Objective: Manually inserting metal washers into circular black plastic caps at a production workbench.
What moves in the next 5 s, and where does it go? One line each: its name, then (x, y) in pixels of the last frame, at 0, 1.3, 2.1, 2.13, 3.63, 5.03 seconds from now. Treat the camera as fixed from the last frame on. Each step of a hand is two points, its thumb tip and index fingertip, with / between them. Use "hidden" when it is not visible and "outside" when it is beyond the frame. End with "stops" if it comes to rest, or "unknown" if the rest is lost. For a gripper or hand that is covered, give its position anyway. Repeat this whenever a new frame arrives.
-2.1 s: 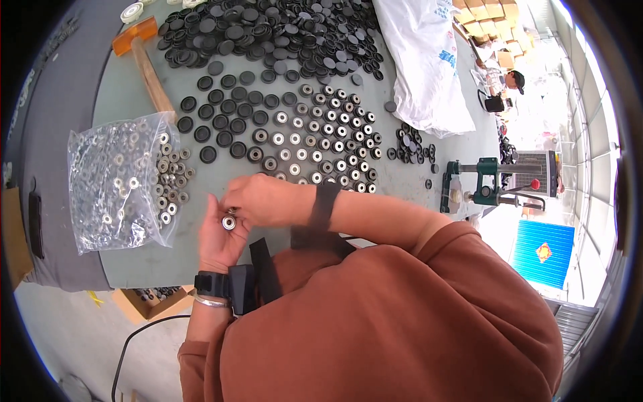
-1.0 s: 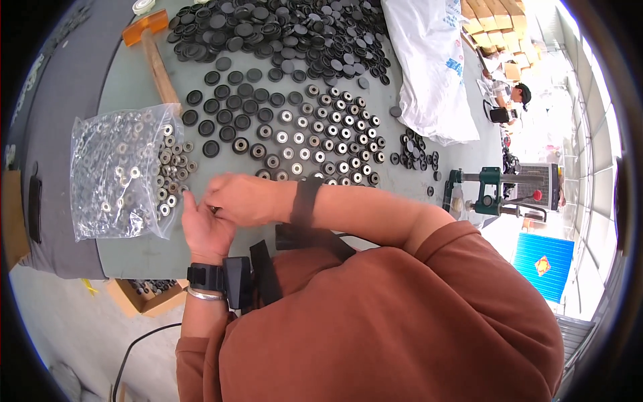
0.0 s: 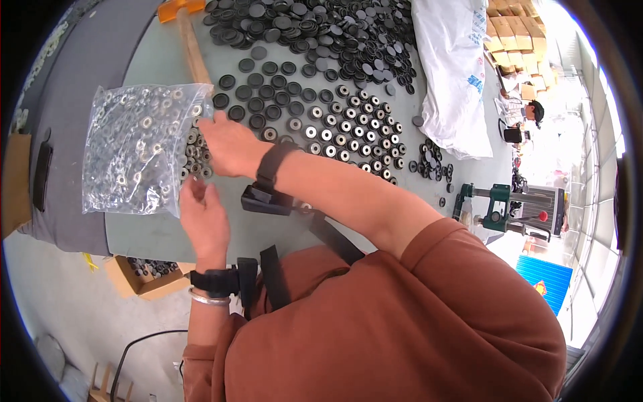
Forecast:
handful of metal washers: hidden hidden (205, 180) (205, 184) (209, 187) (238, 164)
metal washer: hidden hidden (248, 162) (265, 156) (325, 97) (332, 96)
left hand: (211, 186)/(201, 179) (188, 159)/(200, 154) (197, 155)/(206, 159) (197, 157)/(206, 161) (199, 162)/(209, 169) (223, 142)/(238, 139)
right hand: (222, 162)/(210, 133) (182, 158)/(180, 146) (253, 160)/(248, 158) (268, 152)/(261, 153) (324, 103)/(323, 98) (264, 165)/(259, 154)

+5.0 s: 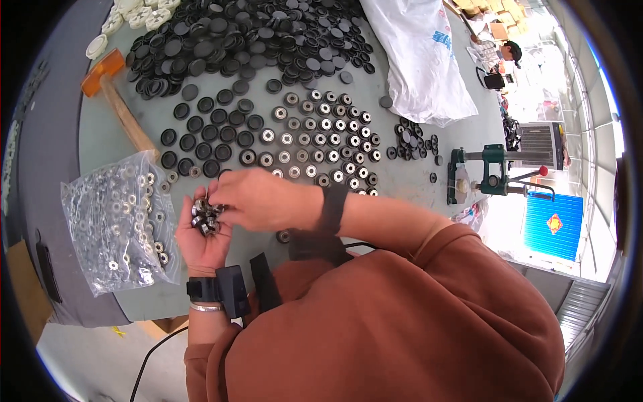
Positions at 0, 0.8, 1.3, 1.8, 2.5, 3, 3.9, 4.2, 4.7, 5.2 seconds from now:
handful of metal washers: (206, 217) (209, 227) (210, 234) (211, 228) (213, 222) (215, 229) (229, 228) stops
metal washer: (218, 208) (279, 85) (271, 85) (274, 87) stops
metal washer: hidden hidden hidden hidden (209, 201) (258, 99) stops
metal washer: hidden hidden hidden hidden hidden hidden (246, 173) (257, 119) stops
left hand: (186, 199)/(198, 193) (189, 212)/(199, 211) (190, 219)/(199, 218) (192, 213)/(202, 211) (195, 206)/(206, 200) (200, 210)/(209, 207) (215, 208)/(229, 198) (213, 211)/(227, 200) (212, 209)/(226, 199) (211, 207)/(227, 195)
right hand: (227, 217)/(219, 206) (275, 98)/(280, 94) (275, 90)/(272, 80) (273, 99)/(268, 92) (233, 213)/(227, 206) (260, 104)/(260, 97) (249, 178)/(248, 173) (260, 125)/(260, 118) (259, 127)/(257, 122) (242, 223)/(233, 214)

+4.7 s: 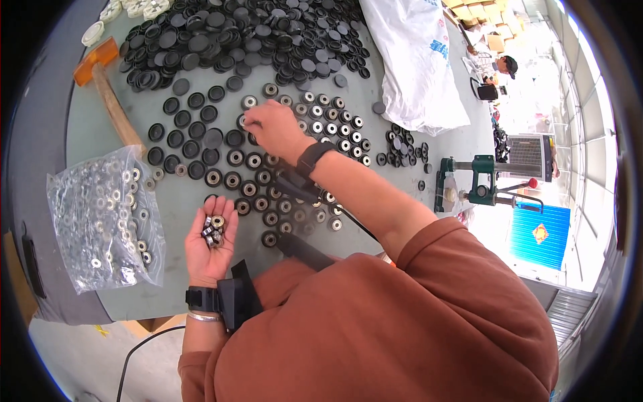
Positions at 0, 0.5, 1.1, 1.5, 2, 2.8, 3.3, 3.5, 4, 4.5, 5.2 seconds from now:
metal washer: hidden (218, 215) (234, 137) stops
metal washer: hidden hidden hidden hidden (215, 219) (235, 115) (238, 114) (229, 121) (228, 114) stops
right hand: (248, 128)/(247, 122) (227, 226)/(219, 216) (237, 146)/(235, 135) (240, 143)/(239, 135) (226, 216)/(217, 210) (237, 127)/(239, 119) (241, 118)/(243, 111) (236, 124)/(236, 118) (232, 121)/(229, 114) (221, 215)/(214, 209) (216, 142)/(219, 135)

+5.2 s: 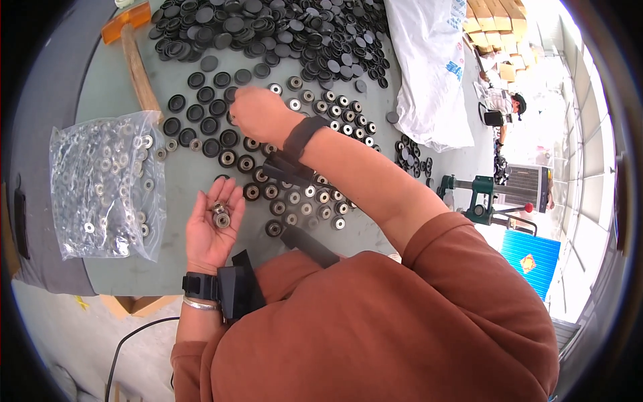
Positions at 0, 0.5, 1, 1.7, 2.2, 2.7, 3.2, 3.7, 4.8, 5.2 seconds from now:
handful of metal washers: (220, 215) (235, 230) (233, 220) (221, 210) (219, 212) (217, 212) (211, 216) (201, 213) hidden hidden
metal washer: hidden hidden hidden (220, 203) (213, 146) (210, 150) (196, 140) (189, 147) (204, 169) (204, 169)
metal washer: hidden hidden hidden hidden hidden hidden hidden (200, 209) (209, 126) (211, 127)
metal washer: hidden hidden hidden hidden hidden hidden hidden (199, 219) (208, 215) (206, 207)
left hand: (198, 192)/(223, 180) (210, 197)/(237, 190) (214, 195)/(237, 194) (200, 194)/(222, 187) (212, 203)/(221, 188) (209, 203)/(219, 188) (201, 208)/(211, 192) (184, 203)/(200, 188) (198, 202)/(212, 186) (181, 189)/(211, 176)
right hand: (235, 123)/(239, 118) (245, 219)/(238, 217) (233, 147)/(234, 135) (231, 212)/(222, 199) (219, 150)/(220, 143) (219, 155)/(221, 151) (196, 149)/(198, 138) (196, 150)/(200, 146) (216, 129)/(216, 123) (218, 156)/(214, 148)

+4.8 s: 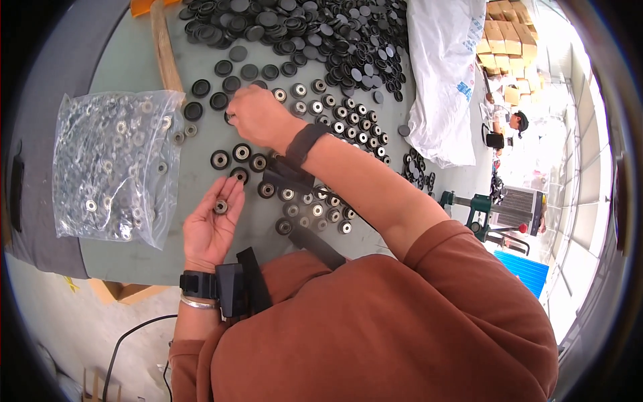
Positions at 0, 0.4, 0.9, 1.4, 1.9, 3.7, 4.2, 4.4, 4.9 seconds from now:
handful of metal washers: hidden hidden hidden hidden hidden (187, 217) (188, 201) (193, 204) (206, 210)
metal washer: (220, 206) (220, 198) (249, 115) (240, 98) (235, 101) (243, 99) stops
left hand: (210, 192)/(225, 178) (194, 177)/(226, 167) (196, 179)/(230, 171) (183, 191)/(210, 181) (178, 191)/(203, 180) (166, 202)/(178, 196) (167, 188)/(183, 176) (170, 179)/(186, 168) (199, 178)/(209, 194)
right hand: (236, 120)/(237, 115) (236, 148)/(233, 139) (247, 130)/(247, 118) (244, 103)/(245, 97) (237, 109)/(236, 102) (148, 158)/(149, 130) (166, 161)/(169, 155) (175, 210)/(178, 198) (254, 149)/(254, 141)

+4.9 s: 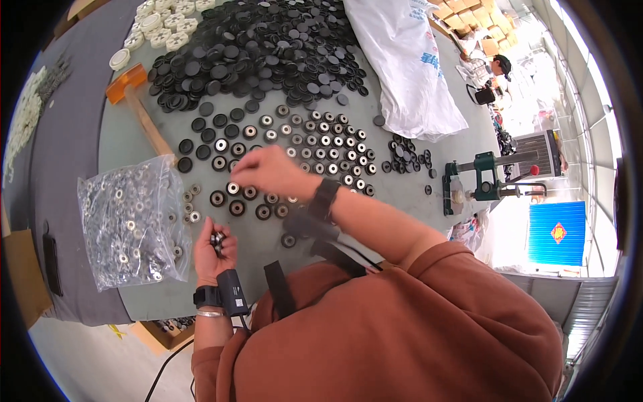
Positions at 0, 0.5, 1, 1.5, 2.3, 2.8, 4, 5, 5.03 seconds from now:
handful of metal washers: (217, 242) (222, 248) (221, 248) (219, 244) (229, 237) (229, 234) (237, 236) (230, 235) (230, 236)
metal washer: (233, 169) (253, 104) (252, 107) (252, 109) hidden hidden hidden hidden hidden
left hand: (205, 218)/(215, 229) (210, 225)/(221, 236) (207, 227)/(218, 237) (203, 226)/(215, 231) (212, 221)/(226, 211) (211, 219)/(227, 209) (219, 218)/(237, 207) (211, 216)/(227, 203) (211, 217)/(227, 203)
right hand: (239, 182)/(239, 176) (254, 109)/(250, 93) (256, 109)/(252, 106) (261, 118)/(257, 114) (241, 125)/(242, 118) (241, 122)/(241, 117) (234, 135)/(231, 129) (222, 126)/(224, 117) (222, 127)/(225, 117)

